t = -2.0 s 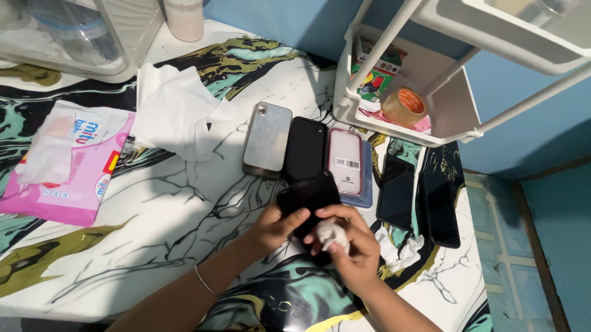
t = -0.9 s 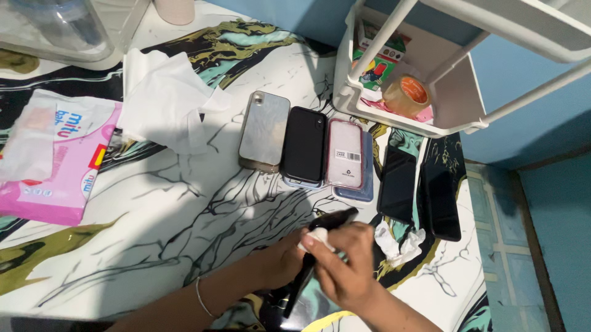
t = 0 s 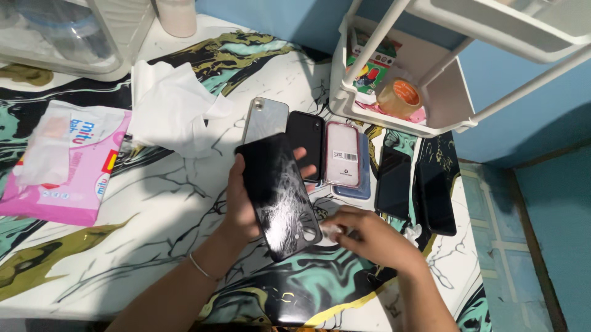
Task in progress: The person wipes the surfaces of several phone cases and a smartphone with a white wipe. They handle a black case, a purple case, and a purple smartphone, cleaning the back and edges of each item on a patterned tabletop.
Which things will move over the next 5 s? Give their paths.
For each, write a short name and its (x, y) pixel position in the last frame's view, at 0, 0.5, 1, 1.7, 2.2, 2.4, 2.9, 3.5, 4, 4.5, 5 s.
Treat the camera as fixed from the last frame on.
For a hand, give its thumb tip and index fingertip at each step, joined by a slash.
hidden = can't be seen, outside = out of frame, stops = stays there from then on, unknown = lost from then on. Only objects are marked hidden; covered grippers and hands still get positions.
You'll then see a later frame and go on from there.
black phone case: (278, 196) (297, 211) (302, 219) (293, 194) (298, 202) (305, 218) (292, 249) (292, 252) (301, 225) (298, 212) (298, 216)
crumpled white tissue: (412, 234) (394, 225) (297, 163) (262, 207) (262, 217) (316, 144) (265, 192) (280, 193) (316, 174) (307, 179) (312, 176)
left hand: (236, 153)/(288, 140) (264, 159)/(317, 163) (282, 172)/(324, 185) (260, 154)/(315, 156) (266, 159)/(323, 171) (288, 178)/(330, 194) (316, 215)/(325, 222) (318, 257)/(332, 244) (317, 245)/(332, 211) (281, 179)/(312, 179) (282, 172)/(323, 180)
right hand: (338, 240)/(328, 225) (399, 221)/(412, 213) (315, 203)/(314, 189) (292, 248)/(281, 227) (292, 257)/(280, 219) (325, 210)/(322, 176) (313, 242)/(300, 212) (317, 236)/(302, 210) (342, 195)/(331, 177) (321, 221)/(319, 192) (322, 216)/(322, 184)

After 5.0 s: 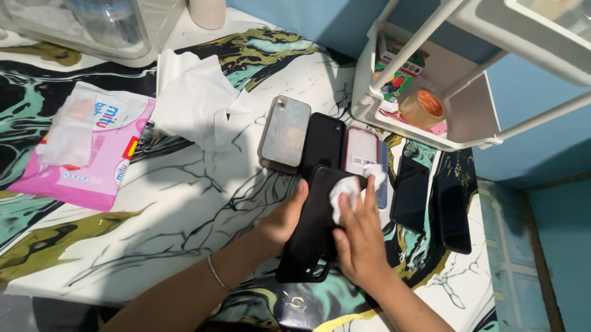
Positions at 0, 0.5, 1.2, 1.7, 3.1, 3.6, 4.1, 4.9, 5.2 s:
black phone case: (316, 225) (316, 246) (313, 216) (313, 203) (347, 224) (349, 227) (351, 263) (355, 228) (350, 209)
crumpled white tissue: (352, 191) (349, 190) (342, 197) (320, 214) (374, 194) (374, 196) (352, 196) (426, 207) (337, 231)
left hand: (304, 180)/(343, 190) (317, 204)/(339, 202) (282, 177)/(333, 186) (274, 182)/(333, 182) (326, 207)/(314, 184) (313, 186)/(319, 176) (329, 224)/(348, 214) (336, 244)/(354, 208) (329, 256)/(342, 190)
right hand: (341, 227)/(345, 195) (338, 226)/(337, 192) (322, 232)/(320, 202) (312, 245)/(302, 222) (366, 203)/(364, 184) (368, 204)/(364, 186) (360, 216)/(351, 194) (440, 189)/(439, 200) (338, 247)/(338, 234)

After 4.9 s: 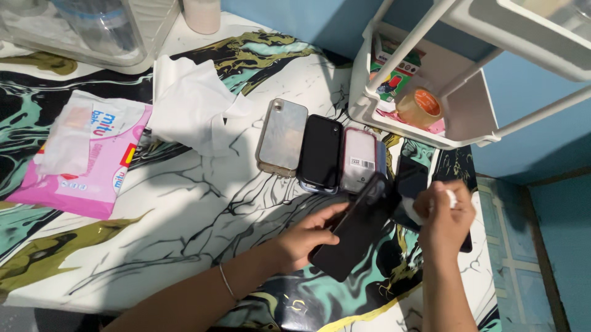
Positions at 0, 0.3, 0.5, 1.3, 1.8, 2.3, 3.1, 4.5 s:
black phone case: (356, 227) (350, 209) (352, 223) (353, 229) (352, 241) (351, 226) (350, 239) (342, 249)
crumpled white tissue: (427, 205) (338, 231) (351, 210) (344, 214) (366, 208) (339, 228) (391, 200) hidden
left hand: (337, 243)/(355, 207) (330, 256)/(342, 190) (320, 264)/(345, 203) (319, 266)/(343, 216) (319, 273)/(346, 216) (338, 266)/(348, 202) (331, 269)/(351, 231) (339, 273)/(355, 244)
right hand: (441, 186)/(439, 197) (340, 247)/(338, 233) (355, 224)/(354, 213) (349, 233)/(350, 221) (363, 220)/(370, 216) (348, 243)/(352, 234) (382, 211)/(389, 210) (368, 224)/(369, 236)

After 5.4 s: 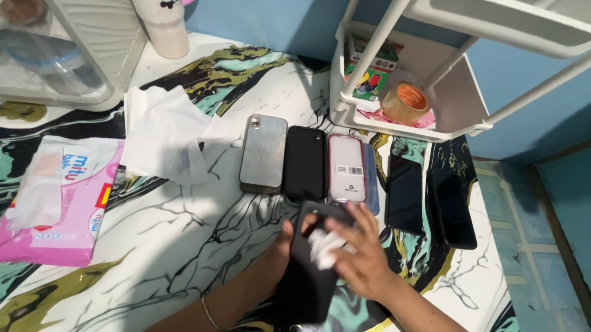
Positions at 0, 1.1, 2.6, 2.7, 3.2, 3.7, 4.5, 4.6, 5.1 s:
black phone case: (312, 265) (311, 251) (313, 243) (316, 247) (325, 259) (323, 269) (325, 249) (322, 238) (318, 236)
crumpled white tissue: (325, 248) (313, 264) (327, 253) (329, 255) (402, 201) (339, 223) (315, 230) (299, 257) (309, 256)
left hand: (283, 218)/(326, 217) (281, 206)/(324, 210) (305, 219)/(292, 180) (311, 223)/(296, 184) (314, 239)/(354, 237) (318, 227)/(353, 258) (308, 207)/(339, 223) (301, 208)/(335, 224) (293, 210)/(334, 222)
right hand: (337, 260)/(330, 251) (317, 283)/(316, 278) (336, 267)/(325, 252) (343, 268)/(331, 253) (395, 223)/(400, 213) (335, 256)/(343, 234) (321, 263)/(313, 247) (312, 280)/(306, 267) (319, 279)/(315, 268)

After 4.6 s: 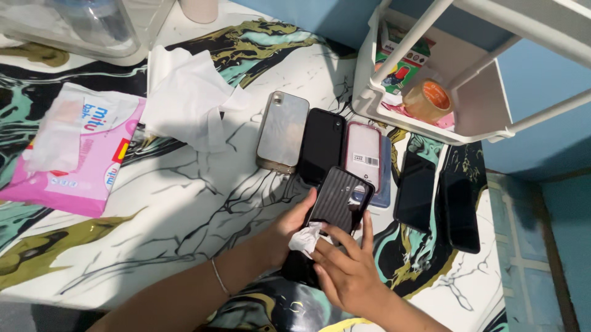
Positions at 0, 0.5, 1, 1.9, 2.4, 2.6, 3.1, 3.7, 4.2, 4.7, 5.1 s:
black phone case: (329, 224) (327, 222) (327, 236) (328, 245) (329, 241) (328, 232) (326, 210) (326, 198) (327, 202) (333, 205) (337, 222)
crumpled white tissue: (306, 239) (316, 240) (345, 215) (353, 200) (363, 208) (347, 224) (384, 212) (322, 235) (310, 239) (311, 238) (328, 213)
left hand: (313, 193)/(344, 213) (306, 192)/(344, 210) (317, 203)/(348, 221) (328, 210)/(354, 228) (330, 218)/(345, 195) (321, 208)/(346, 197) (304, 193)/(334, 188) (296, 177)/(342, 187) (298, 181)/(344, 194) (305, 185)/(349, 194) (316, 195)/(353, 215)
right hand: (317, 263)/(312, 250) (323, 263)/(320, 252) (344, 241)/(344, 227) (359, 221)/(362, 207) (363, 224)/(365, 215) (342, 243)/(347, 230) (398, 224)/(389, 210) (323, 252)/(326, 242) (307, 267)/(305, 253) (311, 271)/(303, 260) (321, 242)/(322, 236)

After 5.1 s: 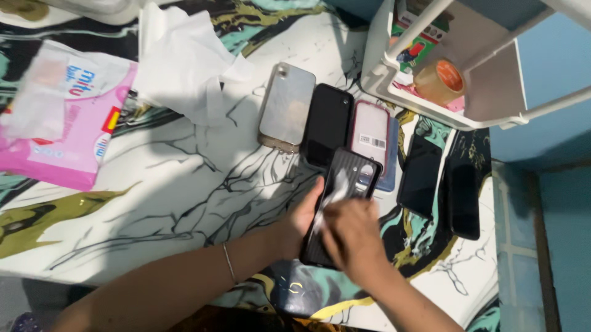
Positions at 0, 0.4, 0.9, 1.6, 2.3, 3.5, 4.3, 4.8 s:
black phone case: (340, 207) (349, 206) (346, 222) (337, 182) (337, 185) (343, 173) (398, 176) (382, 178)
crumpled white tissue: (332, 198) (340, 204) (386, 176) (334, 205) (307, 244) (401, 320) stops
smartphone with black screen: (420, 176) (420, 176) (420, 176) (420, 176) (420, 176) (416, 188) (439, 216) (417, 195)
left hand: (320, 178)/(358, 200) (329, 186)/(351, 211) (337, 199)/(363, 185) (311, 169)/(339, 174) (309, 179)/(340, 173) (325, 152)/(361, 156) (388, 187)/(405, 153) (369, 166)/(377, 147)
right hand: (324, 228)/(327, 222) (328, 234)/(329, 228) (382, 187)/(388, 181) (334, 214)/(339, 204) (316, 243)/(317, 239) (413, 191)/(410, 179) (379, 238)/(419, 219) (387, 231)/(421, 194)

